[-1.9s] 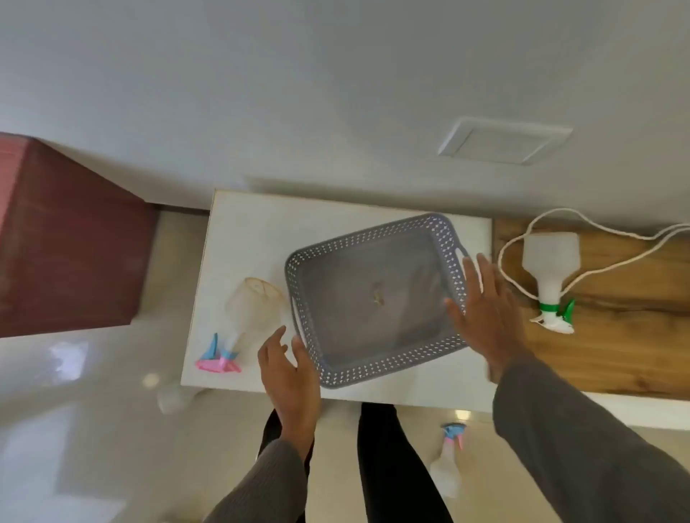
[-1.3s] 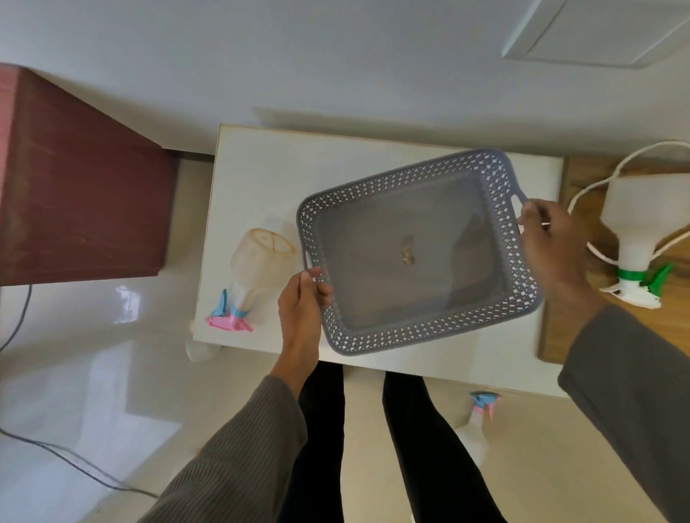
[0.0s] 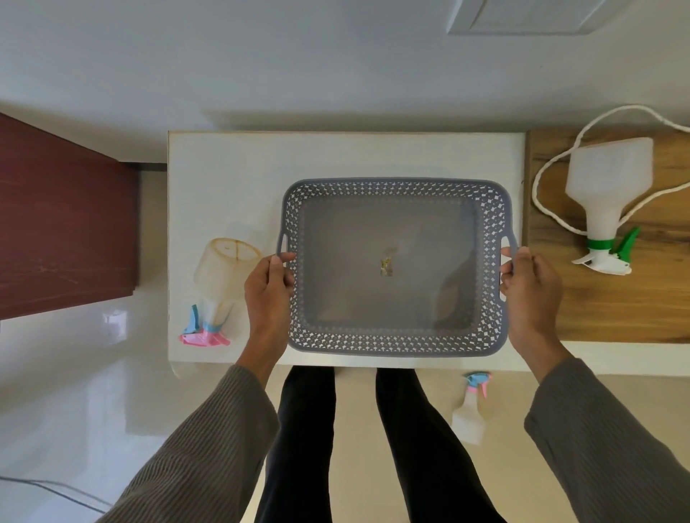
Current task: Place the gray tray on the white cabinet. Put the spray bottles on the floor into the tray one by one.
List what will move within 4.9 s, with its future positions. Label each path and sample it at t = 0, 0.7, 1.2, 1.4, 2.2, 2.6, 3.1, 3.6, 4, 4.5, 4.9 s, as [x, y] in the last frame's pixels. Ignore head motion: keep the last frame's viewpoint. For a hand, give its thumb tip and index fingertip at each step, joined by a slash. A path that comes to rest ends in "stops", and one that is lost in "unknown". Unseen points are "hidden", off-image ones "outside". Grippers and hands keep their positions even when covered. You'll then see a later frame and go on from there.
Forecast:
spray bottle with pink head and blue trigger: [222, 284] [222, 284] [199, 266] [97, 223] [328, 231] [315, 212] [314, 209] [325, 217] stops
spray bottle with white head and green trigger: [607, 192] [607, 192] [607, 192] [607, 192] [607, 192] [607, 192] [607, 192] [607, 192] [607, 192] [617, 197] [608, 175]
left hand: [272, 258]/[295, 256] [258, 273]/[231, 229] [229, 272]/[199, 208] [140, 234]/[55, 169] [339, 272]/[299, 208] [328, 240]/[303, 195] [317, 234]/[308, 195] [315, 294]/[305, 263] [575, 246]/[597, 203] [602, 196]/[675, 177] [593, 213]/[623, 137]
right hand: [521, 249]/[499, 259] [398, 276]/[434, 230] [302, 285]/[323, 226] [273, 268]/[303, 216] [321, 215]/[339, 196] [305, 221]/[317, 196] [307, 217]/[320, 199] [415, 240]/[445, 212] [567, 254]/[632, 240] [598, 270]/[658, 258] [623, 254]/[678, 249]

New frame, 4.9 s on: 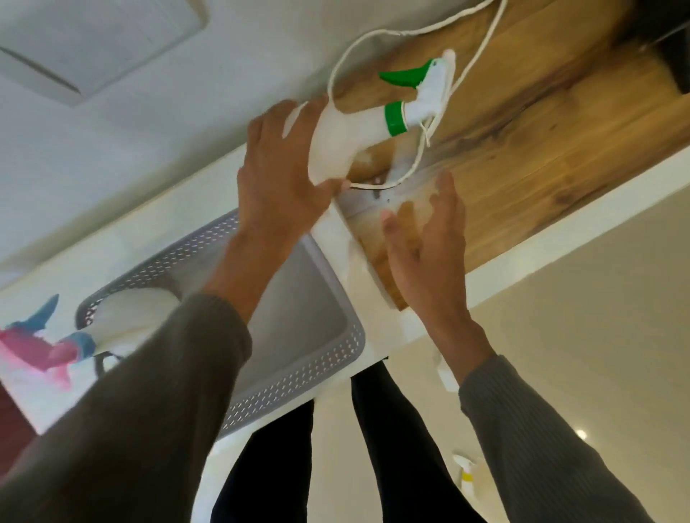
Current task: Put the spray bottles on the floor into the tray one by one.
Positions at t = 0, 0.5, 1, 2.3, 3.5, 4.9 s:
spray bottle with white head and green trigger: [343, 136] [203, 303] [198, 291] [195, 280] stops
spray bottle with blue head and pink trigger: [446, 375] [446, 375] [446, 375] [446, 375] [449, 356] [202, 514]
left hand: [347, 183]/[318, 99] [231, 333]/[162, 289] [216, 318]/[162, 283] [222, 393]/[181, 353] [450, 375]/[442, 342] [272, 507]/[225, 417]
right hand: [387, 212]/[441, 172] [144, 297]/[164, 268] [150, 320]/[159, 288] [277, 352]/[312, 305] [440, 360]/[459, 348] outside/[193, 507]

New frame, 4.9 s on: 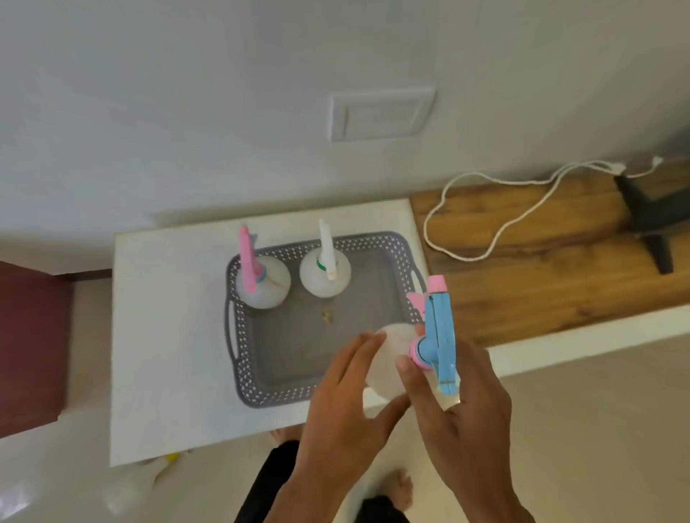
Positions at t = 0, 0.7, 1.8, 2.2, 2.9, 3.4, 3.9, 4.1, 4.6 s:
spray bottle with blue head and pink trigger: [401, 358] [383, 261] [377, 257] [361, 285] stops
yellow-collared spray bottle with blue nozzle: hidden [131, 488] [131, 488] [131, 488] [131, 488] [131, 488] [142, 474] [147, 484] outside
left hand: [416, 395]/[385, 332] [385, 288]/[366, 249] [390, 291]/[364, 262] [332, 426]/[309, 403] outside outside [145, 497]/[121, 467] [157, 504]/[128, 482] outside
right hand: [399, 358]/[421, 334] [381, 268]/[394, 254] [383, 275]/[404, 239] [354, 367]/[368, 325] outside outside/[156, 501] [192, 486]/[193, 450] [178, 491]/[180, 452] outside

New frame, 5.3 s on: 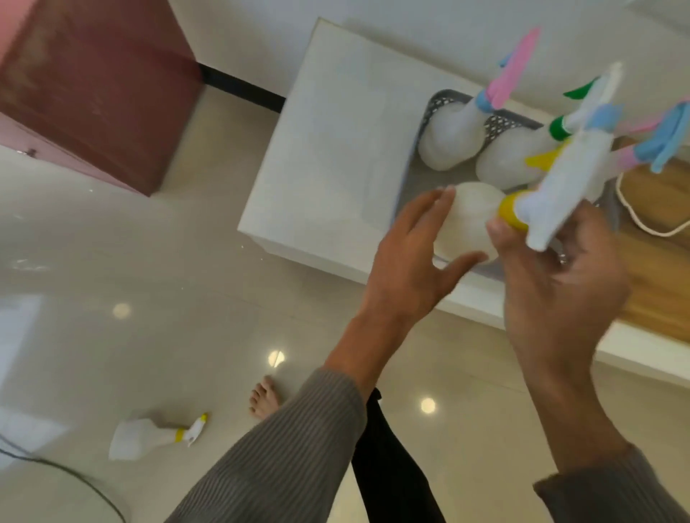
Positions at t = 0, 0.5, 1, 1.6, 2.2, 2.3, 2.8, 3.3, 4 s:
yellow-collared spray bottle with blue nozzle: [480, 220] [441, 201] [441, 201] [443, 199] hidden hidden hidden hidden hidden
yellow-collared spray bottle with yellow nozzle: [146, 438] [146, 438] [146, 438] [146, 438] [146, 438] [146, 438] [146, 438] [146, 438] [127, 443]
left hand: [477, 257]/[442, 197] [445, 223]/[429, 184] [441, 229]/[425, 186] [443, 228]/[424, 181] [208, 406]/[168, 370] [163, 451]/[122, 420] [109, 511]/[75, 494] [143, 453]/[120, 417] [128, 452]/[108, 457]
right hand: [499, 220]/[531, 197] [456, 190]/[475, 171] [460, 189]/[480, 171] [447, 200]/[481, 170] [259, 369]/[286, 319] [219, 402]/[239, 350] [135, 486]/[146, 430] [148, 443]/[148, 406] [115, 430]/[149, 387]

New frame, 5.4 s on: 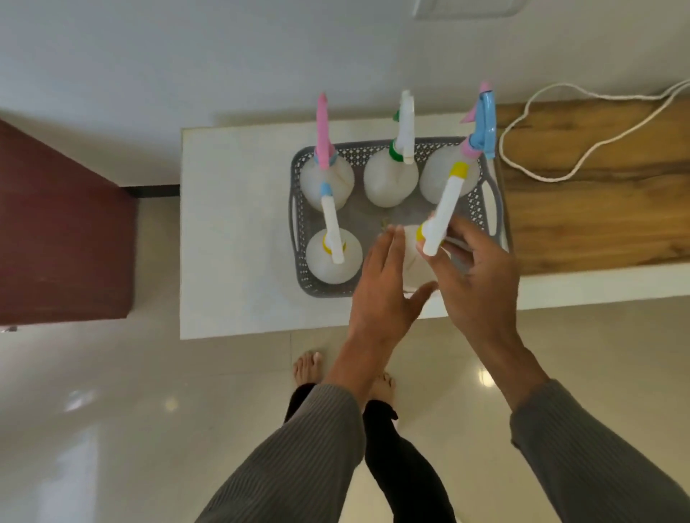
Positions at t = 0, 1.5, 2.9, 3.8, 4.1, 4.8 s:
yellow-collared spray bottle with all-white head: hidden hidden outside outside [460, 497] [503, 256]
left hand: [431, 283]/[397, 229] [433, 333]/[415, 275] outside/[458, 520] outside outside/[447, 455] [519, 286]/[481, 227]
right hand: [423, 238]/[435, 208] [448, 318]/[478, 298] outside [475, 517]/outside [470, 495]/[504, 498] [532, 257]/[549, 231]

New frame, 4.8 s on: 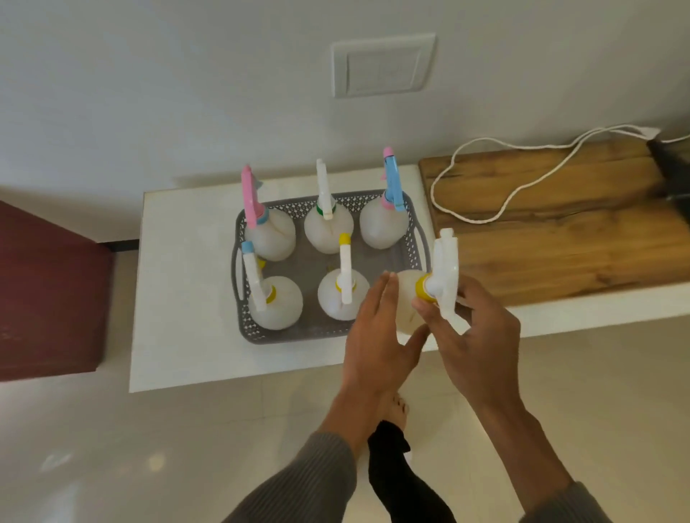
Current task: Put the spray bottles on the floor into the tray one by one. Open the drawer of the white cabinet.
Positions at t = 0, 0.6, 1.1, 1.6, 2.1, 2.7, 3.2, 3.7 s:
yellow-collared spray bottle with all-white head: [413, 298] [401, 273] [393, 276] [395, 282] stops
white cabinet drawer: hidden hidden hidden hidden hidden [315, 359] [313, 378] [315, 405]
left hand: [428, 325]/[392, 272] [409, 288]/[386, 252] [403, 296]/[384, 259] [394, 335]/[377, 303] [159, 420]/[131, 399] [159, 423]/[139, 385] [297, 444]/[282, 400] [305, 489]/[289, 440]
right hand: [419, 300]/[434, 276] [408, 279]/[420, 256] [396, 280]/[408, 259] [400, 314]/[432, 272] [321, 411]/[321, 383] [309, 406]/[319, 368] [316, 433]/[335, 388] [319, 491]/[342, 436]

